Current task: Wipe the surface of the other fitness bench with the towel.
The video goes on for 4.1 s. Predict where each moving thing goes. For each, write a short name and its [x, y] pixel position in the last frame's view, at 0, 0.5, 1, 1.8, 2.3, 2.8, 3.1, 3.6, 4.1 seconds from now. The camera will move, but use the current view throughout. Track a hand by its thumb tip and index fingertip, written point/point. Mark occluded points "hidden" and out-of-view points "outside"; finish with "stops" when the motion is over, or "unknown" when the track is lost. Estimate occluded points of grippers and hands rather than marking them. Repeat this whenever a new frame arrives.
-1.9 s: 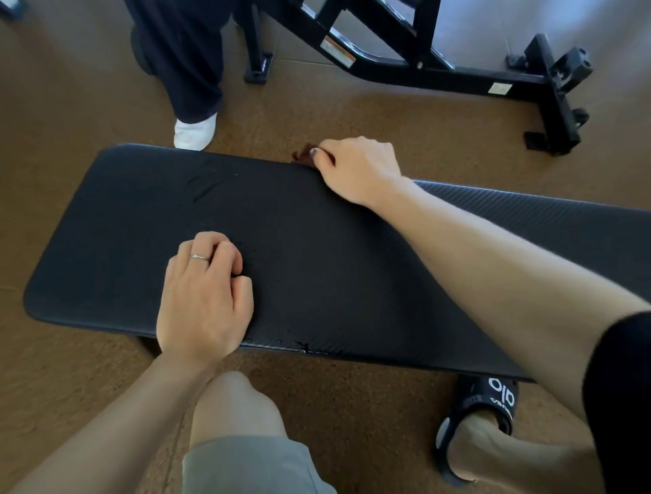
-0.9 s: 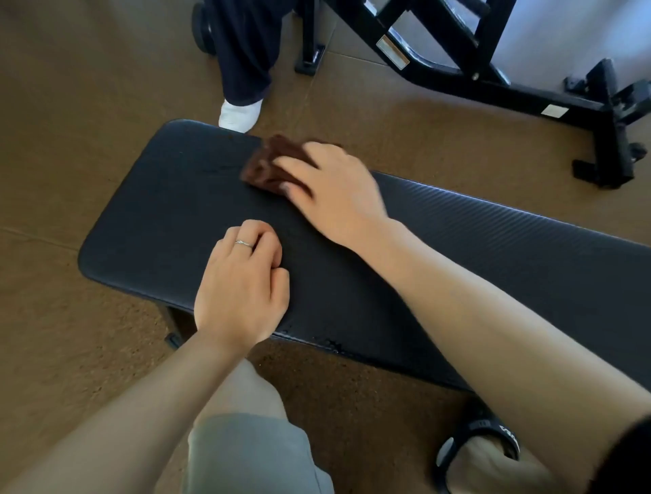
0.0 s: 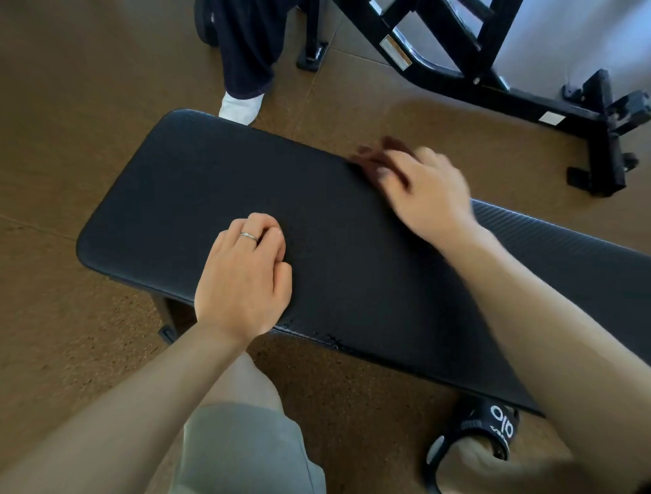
brown towel: [384, 163] [320, 180] [343, 270] [276, 269] [297, 252] [407, 206] [277, 249] [324, 243] [285, 151]
left hand: [275, 257]/[274, 263] [275, 257]/[274, 262] [215, 227]/[219, 229] [205, 228]/[219, 231] [206, 229]/[217, 232] [199, 232]/[213, 234] [203, 228]/[213, 234] stops
right hand: [383, 168]/[384, 152] [314, 201]/[314, 176] [332, 305]/[330, 270] [260, 303]/[254, 264] [274, 283]/[281, 247] [410, 223]/[418, 197] [267, 287]/[255, 252] [328, 276]/[312, 246] [287, 174]/[279, 146]

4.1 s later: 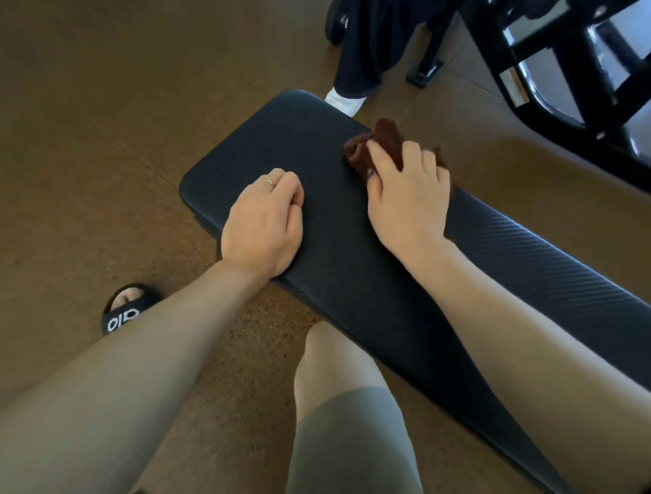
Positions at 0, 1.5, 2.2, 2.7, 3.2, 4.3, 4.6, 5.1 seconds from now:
brown towel: [382, 151] [283, 219] [274, 189] [252, 94] [392, 142] [273, 92] [186, 162] [265, 246]
left hand: [289, 199]/[297, 206] [217, 167]/[226, 143] [212, 162]/[224, 143] [211, 151]/[212, 129] [211, 159]/[217, 138] [205, 155]/[215, 136] [139, 169]/[189, 170] [145, 167]/[194, 177]
right hand: [377, 172]/[377, 144] [282, 257]/[270, 222] [271, 217]/[260, 189] [252, 90]/[258, 85] [393, 141]/[405, 125] [267, 112]/[268, 88] [188, 188]/[179, 165] [275, 277]/[254, 249]

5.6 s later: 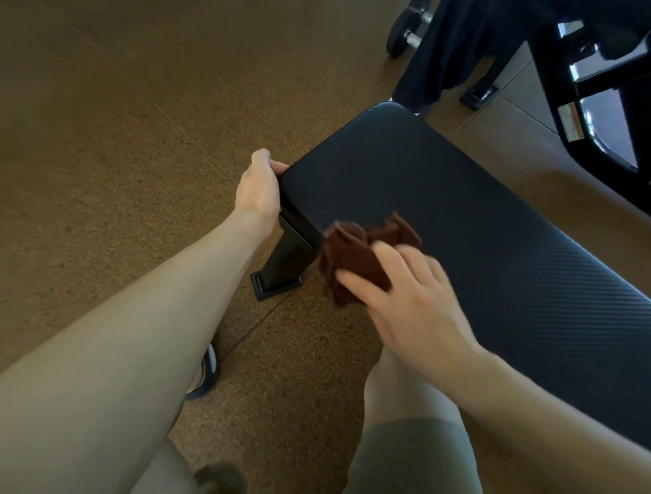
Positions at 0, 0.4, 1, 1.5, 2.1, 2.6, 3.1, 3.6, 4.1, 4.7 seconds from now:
brown towel: [362, 257] [319, 218] [373, 262] [365, 107] [308, 168] [414, 299] [390, 297] [260, 198] [297, 145] [429, 164]
left hand: [264, 152]/[293, 172] [262, 151]/[292, 177] [255, 151]/[290, 176] [268, 153]/[291, 171] [254, 163]/[290, 178] [277, 167]/[292, 170] [257, 164]/[296, 174] [245, 169]/[287, 187] [257, 160]/[281, 185] [427, 168]/[414, 137]
right hand: [376, 299]/[347, 268] [325, 246]/[305, 218] [376, 293]/[356, 258] [372, 115]/[371, 97] [313, 194]/[303, 169] [416, 332]/[395, 301] [408, 334]/[382, 302] [265, 216]/[259, 193] [297, 133]/[314, 117] [428, 129]/[422, 125]

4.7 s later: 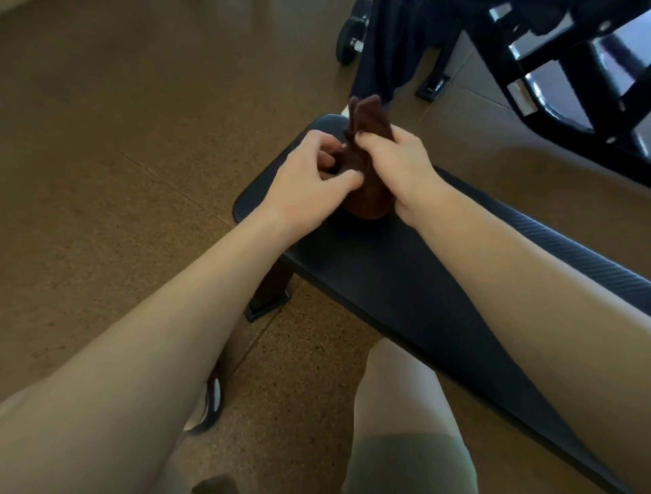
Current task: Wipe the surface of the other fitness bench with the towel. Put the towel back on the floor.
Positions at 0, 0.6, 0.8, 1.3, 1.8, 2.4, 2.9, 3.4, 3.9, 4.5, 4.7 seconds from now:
brown towel: [365, 168] [511, 120] hidden hidden hidden hidden hidden hidden hidden hidden hidden
left hand: [360, 173]/[345, 146] [530, 77]/[501, 118] unknown
right hand: [358, 136]/[354, 133] [559, 47]/[544, 73] unknown

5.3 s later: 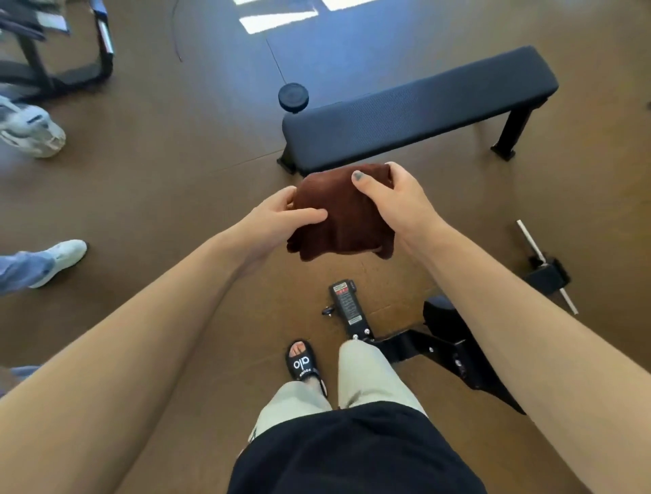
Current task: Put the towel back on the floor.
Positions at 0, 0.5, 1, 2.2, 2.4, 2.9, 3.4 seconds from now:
brown towel: [342, 212] [301, 116] [279, 10] outside outside [277, 49] [292, 93]
left hand: [325, 211]/[320, 197] [287, 85]/[288, 85] outside outside outside [272, 41]/[280, 34] [288, 88]/[296, 81]
right hand: [356, 171]/[361, 172] [318, 88]/[326, 98] outside/[290, 12] outside outside [279, 52]/[296, 54] [295, 99]/[307, 99]

